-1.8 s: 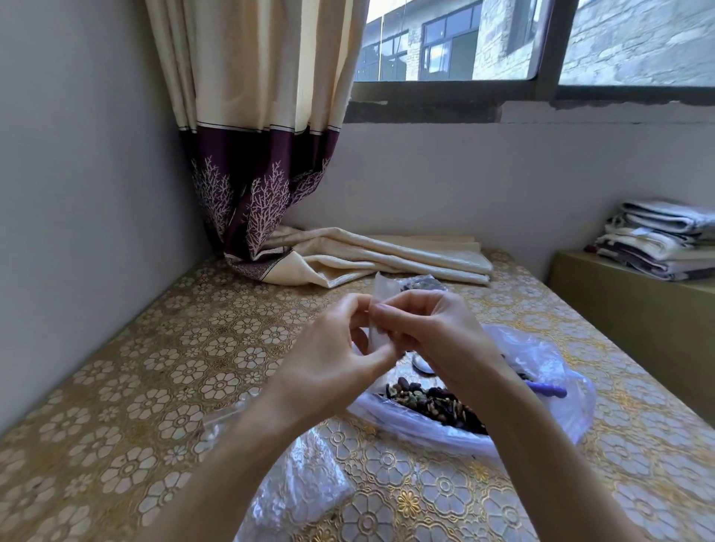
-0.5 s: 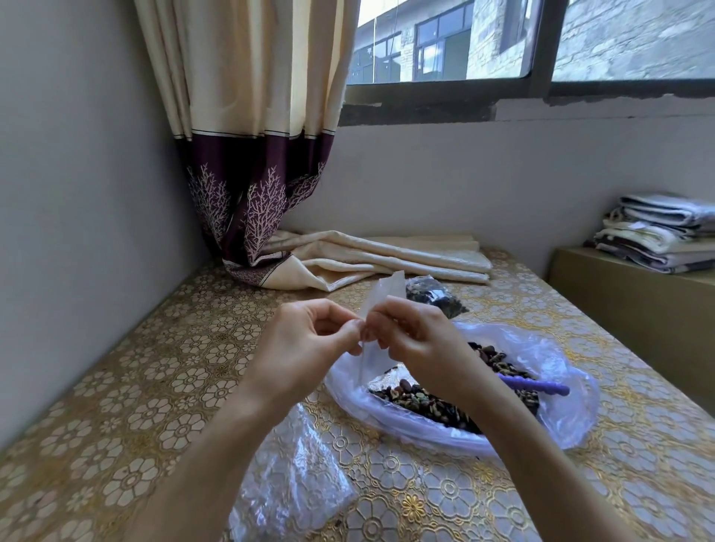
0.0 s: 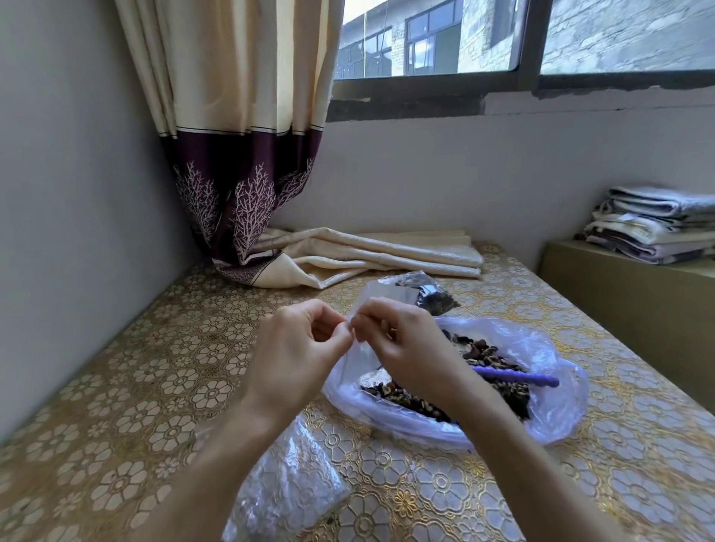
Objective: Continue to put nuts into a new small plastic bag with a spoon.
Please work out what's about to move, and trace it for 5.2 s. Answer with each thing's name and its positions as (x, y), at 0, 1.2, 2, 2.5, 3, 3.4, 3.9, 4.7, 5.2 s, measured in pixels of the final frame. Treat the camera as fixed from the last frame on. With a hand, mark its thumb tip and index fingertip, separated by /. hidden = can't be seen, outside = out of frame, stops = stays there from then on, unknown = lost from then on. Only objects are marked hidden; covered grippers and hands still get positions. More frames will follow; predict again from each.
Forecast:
small clear zip plastic bag: (374, 330) (354, 272) (336, 249) (283, 333) (285, 339) (295, 330) (301, 342) (331, 366) (287, 383)
metal spoon with purple handle: (483, 372) (483, 372) (483, 372) (483, 372) (483, 372) (483, 372) (483, 372) (483, 372) (513, 364)
left hand: (355, 323)/(355, 331) (348, 316)/(339, 334) (356, 316)/(344, 260) (350, 372)/(337, 283) (361, 379)/(353, 290) (322, 361)/(335, 293) (363, 380)/(345, 280) (382, 394)/(363, 318) (347, 394)/(324, 327)
right hand: (351, 321)/(351, 341) (394, 286)/(368, 296) (365, 292)/(362, 305) (334, 346)/(309, 323) (342, 302)/(319, 326) (361, 295)/(354, 321) (364, 282)/(320, 305) (509, 350)/(513, 346) (512, 332)/(518, 341)

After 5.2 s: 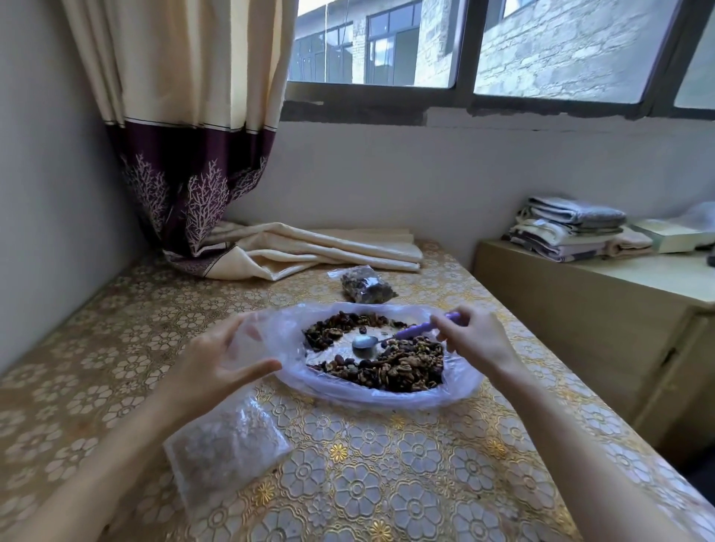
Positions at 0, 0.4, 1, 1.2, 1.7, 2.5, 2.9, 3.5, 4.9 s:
small clear zip plastic bag: (237, 358) (223, 377) (226, 377) (230, 381) (222, 383) stops
metal spoon with purple handle: (409, 332) (402, 308) (358, 321) (360, 320) (233, 349) (302, 328) (324, 331) (306, 345) (230, 343)
left hand: (288, 363)/(272, 312) (265, 384)/(242, 331) (268, 388)/(239, 330) (271, 392)/(246, 337) (266, 384)/(238, 337) (255, 381)/(232, 335) (256, 383)/(238, 338) (261, 378)/(241, 342) (257, 376)/(236, 342)
right hand: (431, 315)/(436, 323) (439, 281)/(442, 292) (415, 307)/(405, 316) (423, 304)/(414, 313) (358, 302)/(345, 317) (411, 290)/(402, 298) (411, 306)/(404, 310) (395, 321)/(387, 329) (383, 297)/(373, 298)

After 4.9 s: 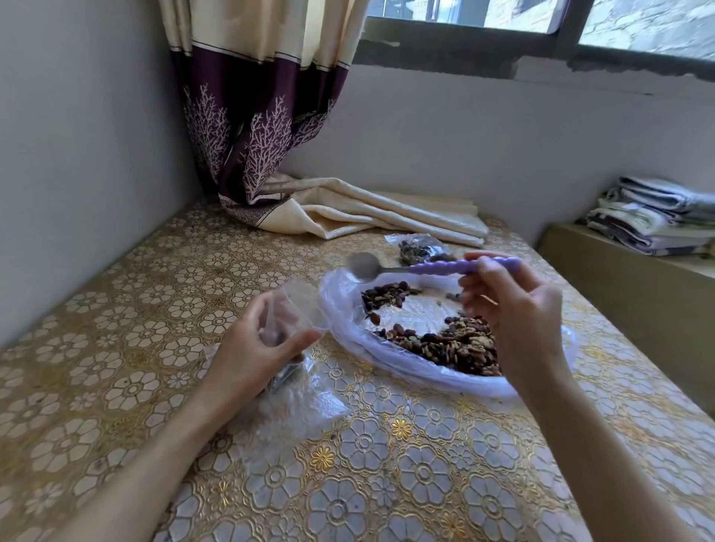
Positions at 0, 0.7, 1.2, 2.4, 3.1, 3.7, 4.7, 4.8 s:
metal spoon with purple handle: (433, 267) (442, 294) (442, 296) (449, 278) (421, 299) (422, 301) (399, 277) (437, 281)
left hand: (326, 334)/(299, 294) (320, 332)/(301, 296) (321, 336)/(297, 292) (319, 334)/(295, 292) (318, 333)/(296, 290) (319, 334)/(299, 294) (312, 328)/(290, 289) (313, 327)/(292, 288)
right hand: (476, 263)/(465, 263) (467, 288)/(460, 291) (475, 287)/(464, 297) (491, 270)/(478, 273) (436, 297)/(428, 296) (460, 298)/(449, 304) (441, 283)/(431, 271) (471, 275)/(463, 272)

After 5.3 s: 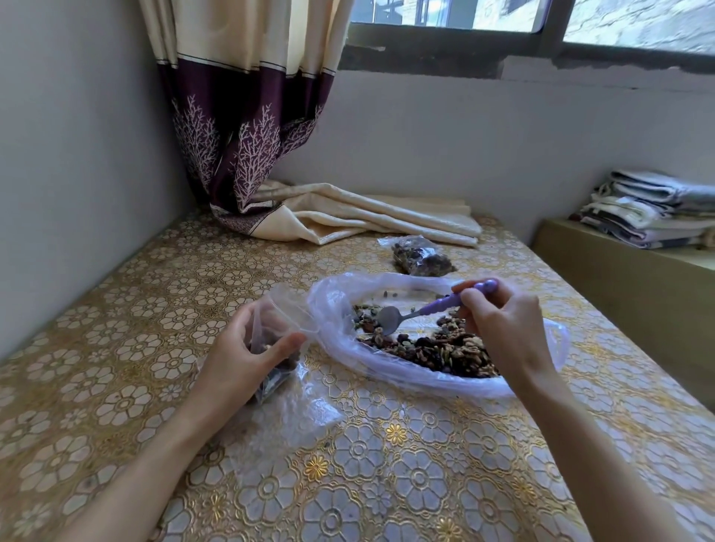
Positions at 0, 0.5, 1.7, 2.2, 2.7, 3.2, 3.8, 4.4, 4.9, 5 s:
metal spoon with purple handle: (438, 304) (407, 319) (367, 298) (469, 306) (446, 323) (454, 311) (345, 314) (437, 292) (441, 315) (432, 317)
right hand: (463, 292)/(450, 298) (434, 309)/(424, 314) (408, 305)/(396, 293) (508, 291)/(493, 287) (479, 303)/(467, 311) (496, 298)/(482, 305) (377, 305)/(363, 305) (478, 285)/(464, 280) (476, 295)/(465, 304) (464, 299)/(452, 308)

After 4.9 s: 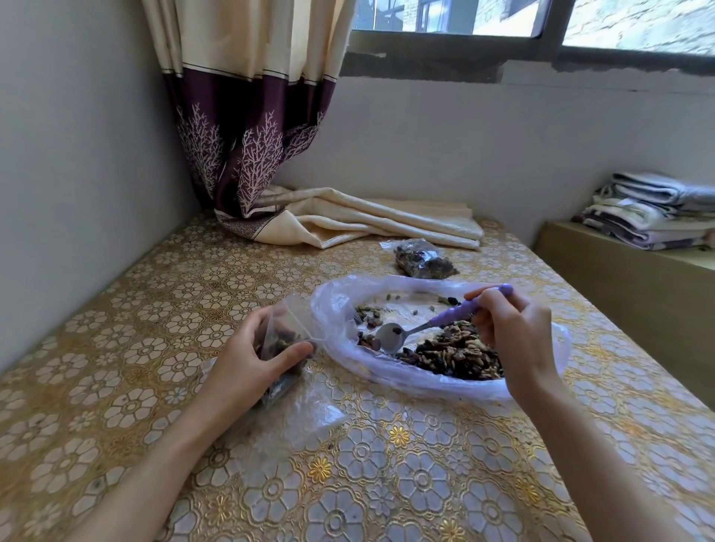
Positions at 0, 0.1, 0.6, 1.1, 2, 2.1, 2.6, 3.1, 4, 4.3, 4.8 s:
small clear zip plastic bag: (280, 346) (281, 347) (281, 345) (283, 347) (250, 330) (256, 331) (281, 335) (285, 335) (299, 333) (323, 347) (322, 347)
metal spoon with purple handle: (442, 317) (434, 319) (429, 325) (420, 298) (313, 270) (329, 266) (486, 285) (498, 287) (477, 308) (472, 305) (406, 279)
left hand: (313, 347)/(293, 305) (313, 347)/(294, 305) (313, 346)/(293, 308) (314, 346)/(293, 306) (283, 302)/(255, 268) (289, 311)/(255, 272) (311, 351)/(273, 291) (309, 354)/(277, 295) (310, 355)/(294, 298) (337, 373)/(319, 310) (337, 375)/(316, 329)
right hand: (477, 298)/(466, 306) (465, 302)/(453, 311) (475, 312)/(461, 316) (468, 286)/(455, 292) (361, 267)/(337, 260) (383, 264)/(360, 254) (531, 278)/(520, 273) (534, 265)/(522, 265) (510, 284)/(499, 295) (517, 285)/(507, 294) (444, 244)/(435, 258)

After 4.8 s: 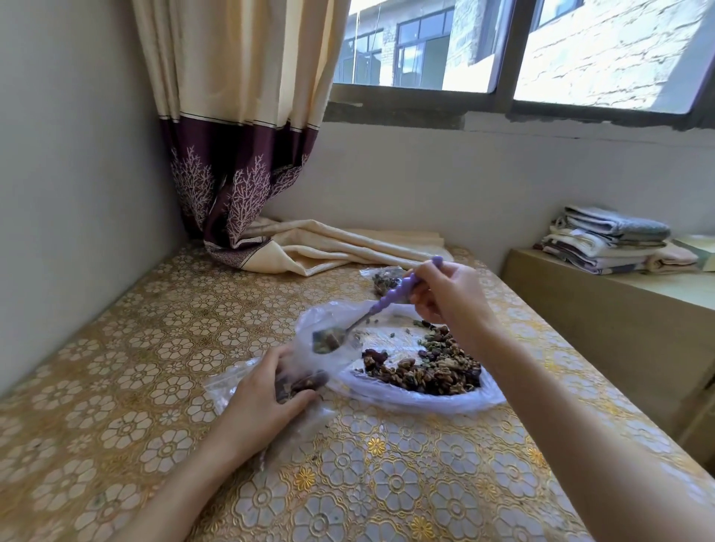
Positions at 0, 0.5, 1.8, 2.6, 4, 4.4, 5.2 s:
metal spoon with purple handle: (380, 304) (384, 294) (432, 350) (434, 316) (459, 318) (443, 339) (429, 311)
left hand: (319, 392)/(301, 350) (315, 391)/(298, 375) (314, 393)/(298, 373) (316, 393)/(301, 368) stops
right hand: (411, 273)/(403, 286) (416, 260)/(408, 273) (456, 330)/(449, 341) (474, 299)/(464, 308) (492, 303)/(482, 309) (472, 315)/(464, 322) (466, 291)/(459, 300)

